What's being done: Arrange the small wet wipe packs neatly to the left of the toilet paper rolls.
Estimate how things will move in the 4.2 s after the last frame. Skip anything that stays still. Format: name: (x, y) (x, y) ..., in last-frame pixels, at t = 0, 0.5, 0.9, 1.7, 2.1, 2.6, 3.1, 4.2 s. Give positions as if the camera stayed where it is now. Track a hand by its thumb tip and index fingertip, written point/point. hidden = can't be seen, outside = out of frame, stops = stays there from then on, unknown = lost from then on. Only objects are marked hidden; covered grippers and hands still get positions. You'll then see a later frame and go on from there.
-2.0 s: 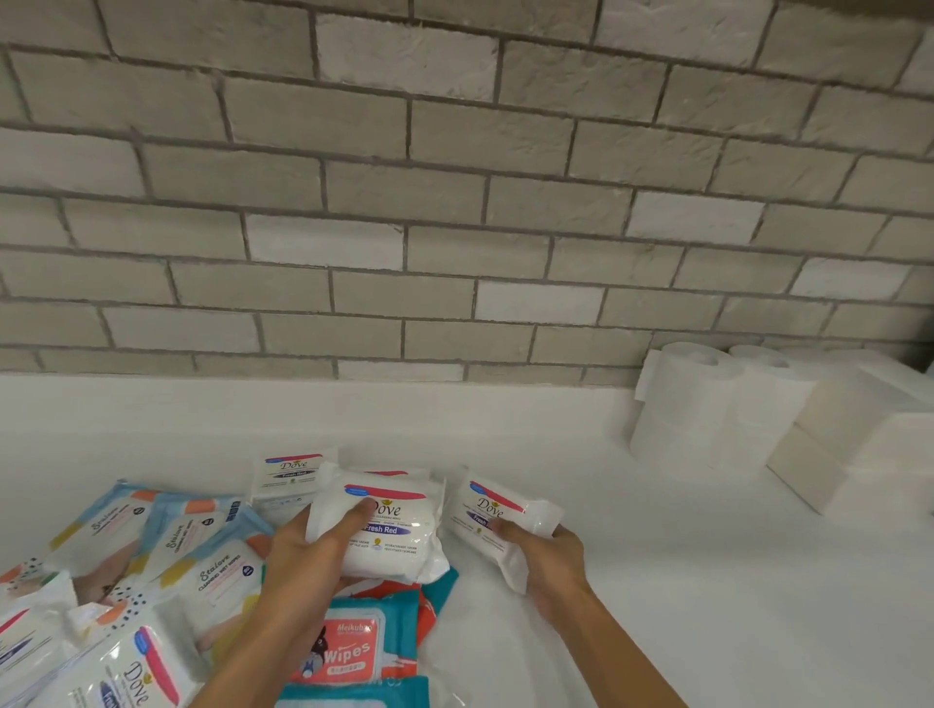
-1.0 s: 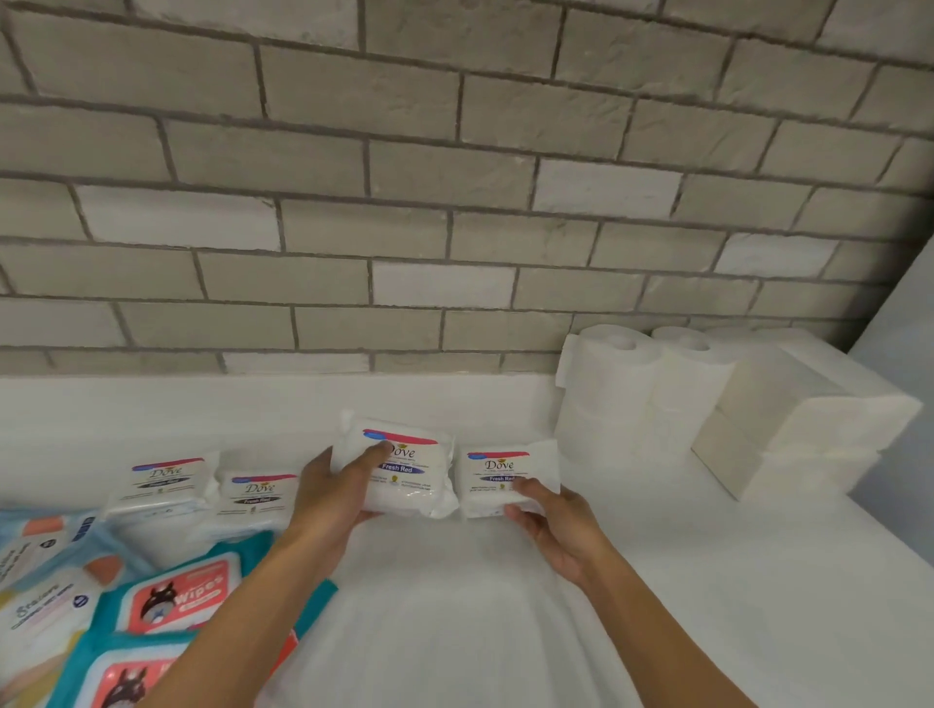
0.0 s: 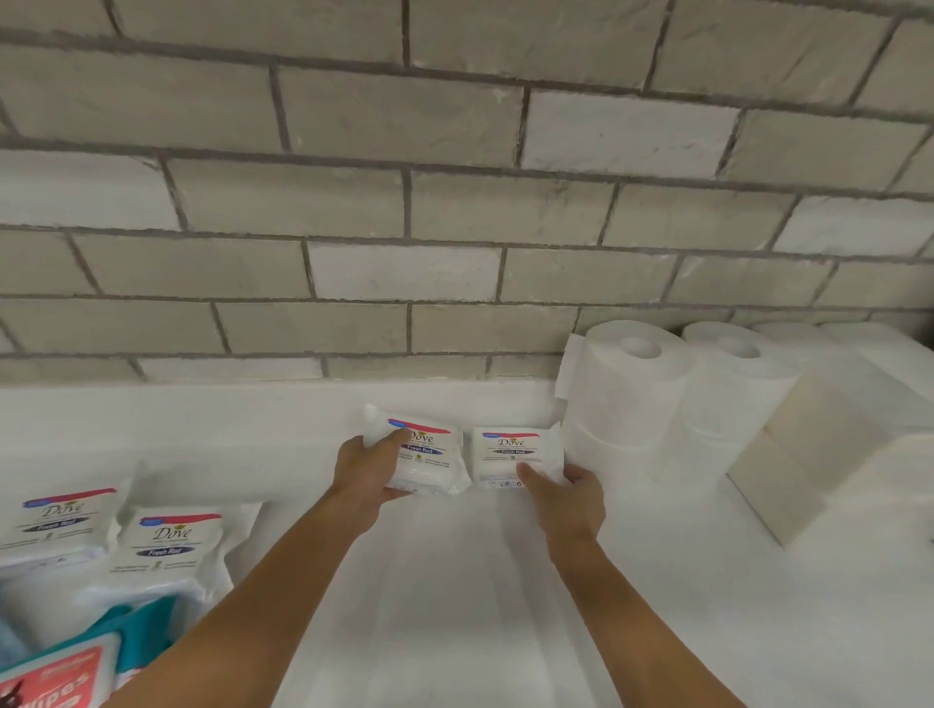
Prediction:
small white Dove wipe pack: (172, 547) (172, 547) (172, 547) (172, 547) (172, 547) (164, 544) (163, 558) outside
left hand: (410, 438)/(402, 434) (433, 482)/(387, 418) (432, 477)/(424, 438) (235, 540)/(228, 494) (93, 580)/(84, 542) (84, 579)/(114, 563) (59, 572)/(75, 549) outside
right hand: (522, 463)/(550, 470) (491, 493)/(498, 448) (490, 491)/(494, 443) (319, 548)/(324, 518) (181, 574)/(232, 534) (172, 552)/(189, 548) (170, 571)/(216, 545) (4, 543)/(146, 501)

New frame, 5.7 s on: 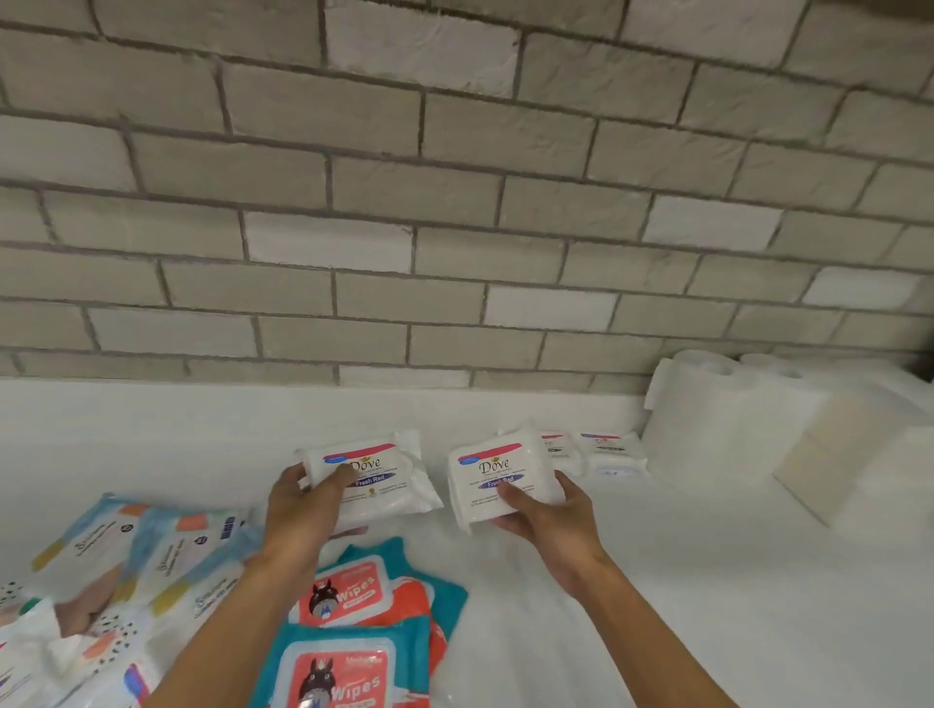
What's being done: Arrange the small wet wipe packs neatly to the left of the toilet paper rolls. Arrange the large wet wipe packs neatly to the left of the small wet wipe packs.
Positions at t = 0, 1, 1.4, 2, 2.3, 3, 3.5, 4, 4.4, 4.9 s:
small white Dove wipe pack: (371, 480) (553, 442) (541, 437) stops
small white Dove wipe pack: (501, 476) (627, 445) (624, 440) stops
left hand: (356, 463)/(329, 455) (542, 437)/(537, 439) (526, 436)/(515, 438) (540, 431)/(530, 435) (536, 433)/(511, 431) (485, 500)/(475, 488) (342, 597)/(351, 591) outside outside outside/(282, 620)
right hand: (496, 494)/(512, 471) (632, 457)/(625, 447) (636, 448)/(631, 445) (624, 445)/(622, 447) (631, 443)/(622, 454) (553, 512)/(534, 510) (398, 657)/(390, 648) outside/(345, 701) outside (344, 705)/(362, 653)

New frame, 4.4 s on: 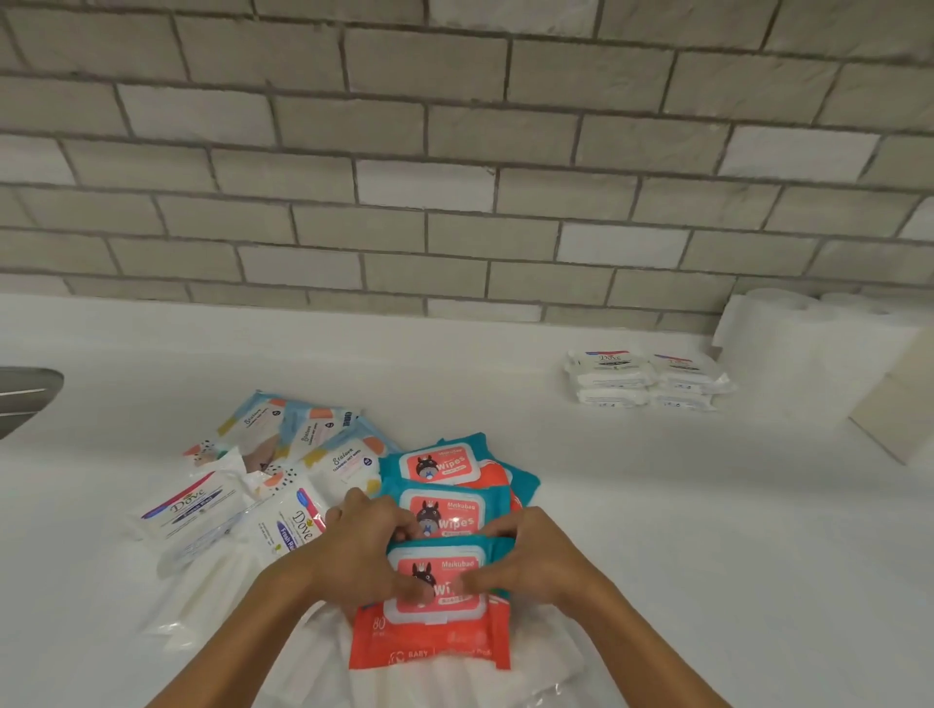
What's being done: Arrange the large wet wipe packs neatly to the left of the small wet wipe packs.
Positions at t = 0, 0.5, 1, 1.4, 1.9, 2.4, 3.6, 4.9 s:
large red and teal wipe pack: (435, 596) (439, 533) (383, 513) (338, 501) (332, 507) (335, 498) (425, 384) (528, 375)
large red and teal wipe pack: (445, 514) (445, 514) (445, 514) (446, 531) (447, 534) (450, 525) (526, 385) hidden
left hand: (440, 586)/(429, 538) (429, 516)/(407, 456) (379, 496)/(358, 477) (335, 477)/(308, 463) (326, 488)/(302, 478) (330, 481)/(307, 472) (419, 372)/(413, 373) (522, 359)/(496, 364)
right hand: (447, 574)/(463, 532) (454, 511)/(461, 493) (463, 463)/(462, 470) (423, 549)/(458, 472) (422, 551)/(459, 480) (445, 530)/(491, 475) (525, 390)/(530, 384) (552, 387)/(544, 392)

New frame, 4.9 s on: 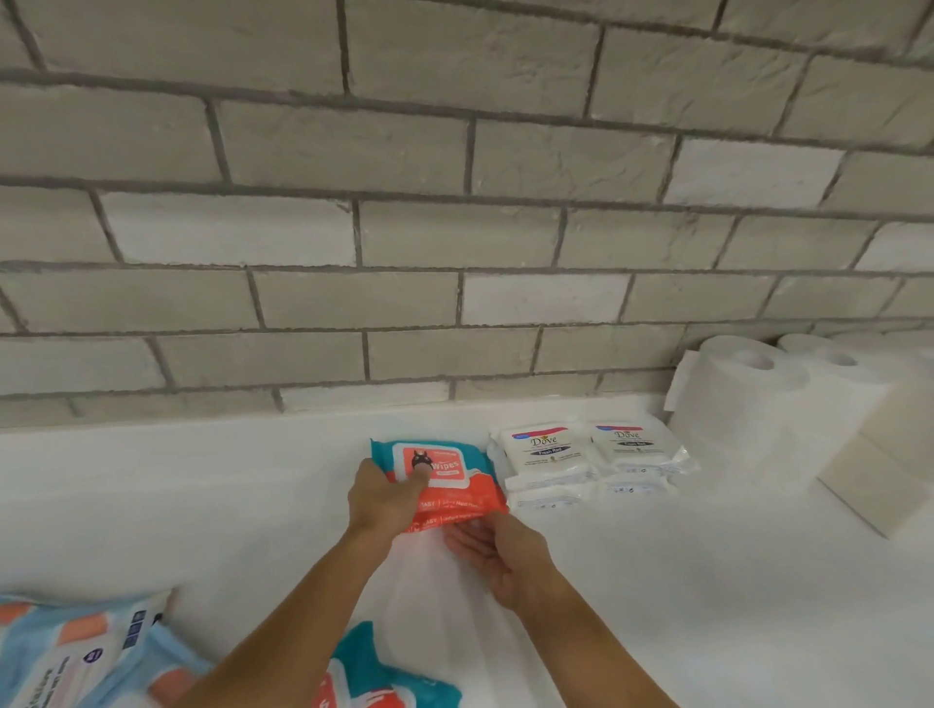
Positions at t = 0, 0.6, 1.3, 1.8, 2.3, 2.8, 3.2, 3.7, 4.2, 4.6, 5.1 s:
small white Dove wipe pack: hidden hidden outside outside outside outside outside outside outside outside (368, 557)
small white Dove wipe pack: outside outside outside outside outside outside outside outside outside outside (537, 581)
left hand: (427, 460)/(393, 465) (415, 476)/(396, 478) (203, 579)/(209, 560) outside outside outside outside outside outside outside (335, 558)/(362, 536)
right hand: (472, 501)/(461, 507) (475, 499)/(468, 505) (291, 604)/(292, 602) outside outside outside outside outside outside outside (549, 585)/(536, 554)

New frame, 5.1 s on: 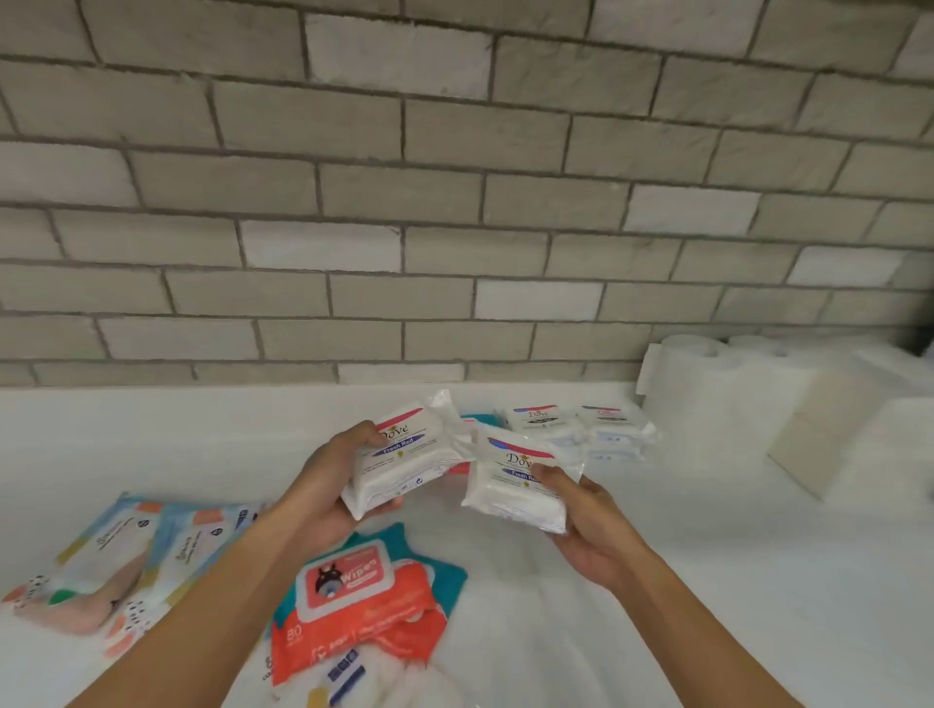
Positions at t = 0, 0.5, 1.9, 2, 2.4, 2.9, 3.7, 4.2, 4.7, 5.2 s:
small white Dove wipe pack: (409, 453) (515, 408) (541, 407) stops
small white Dove wipe pack: (521, 476) (624, 413) (615, 401) stops
large red and teal wipe pack: (347, 599) (347, 599) (347, 599) (347, 599) (347, 599) (347, 599) (347, 599) (352, 593) (331, 561) (275, 561)
left hand: (391, 442)/(405, 438) (507, 398)/(509, 404) (546, 404)/(523, 404) (547, 406)/(519, 397) (550, 398)/(517, 397) (523, 397)/(498, 376) (320, 519)/(325, 504) (301, 602)/(305, 575) (282, 550)/(244, 525) (256, 545)/(249, 534)
right hand: (528, 474)/(522, 464) (634, 412)/(622, 413) (624, 412)/(625, 415) (620, 412)/(622, 414) (624, 411)/(625, 415) (610, 419)/(623, 419) (376, 564)/(408, 544) (327, 591)/(390, 534) (313, 561)/(348, 536) (382, 537)/(404, 531)

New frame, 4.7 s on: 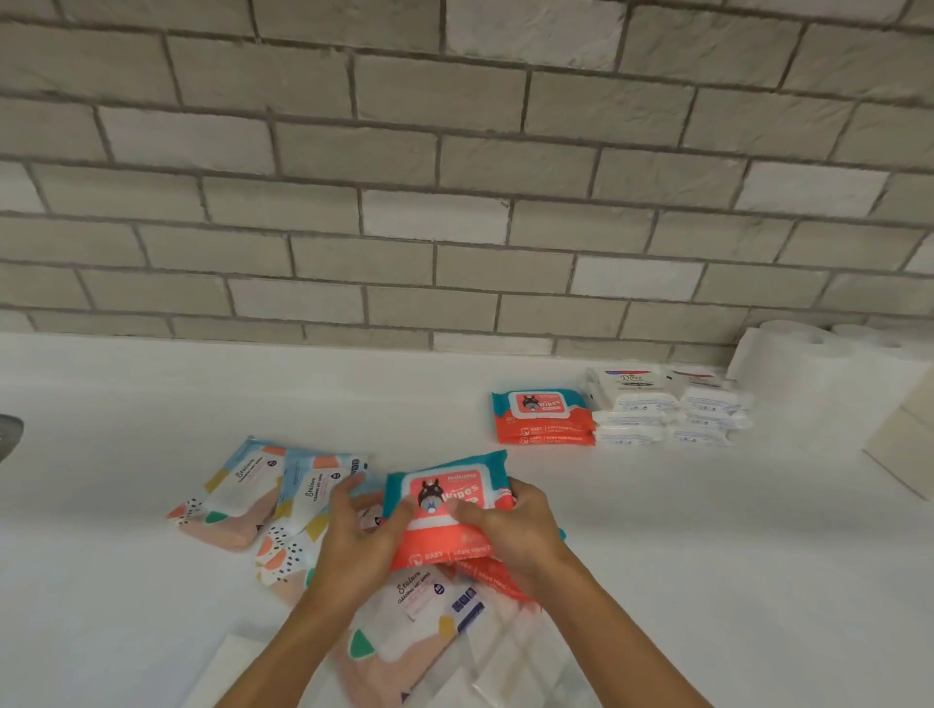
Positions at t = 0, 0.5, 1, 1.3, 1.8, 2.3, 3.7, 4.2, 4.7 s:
large red and teal wipe pack: (448, 508) (399, 504) (382, 514) (368, 518) (379, 506) (388, 504) (522, 376) (556, 390) (560, 387)
large red and teal wipe pack: (501, 574) (501, 574) (495, 546) (489, 536) (492, 520) (496, 506) (572, 393) (558, 416) (558, 416)
left hand: (415, 492)/(374, 469) (392, 485)/(379, 476) (379, 492)/(364, 483) (365, 496)/(350, 483) (374, 490)/(361, 479) (383, 485)/(368, 476) (516, 368)/(498, 373) (535, 385)/(504, 384) (537, 381)/(505, 386)
right hand: (443, 504)/(466, 487) (498, 490)/(513, 488) (475, 556)/(518, 524) (483, 532)/(514, 502) (499, 506)/(505, 498) (481, 517)/(491, 503) (565, 404)/(565, 406) (564, 412)/(560, 419) (581, 400)/(570, 407)

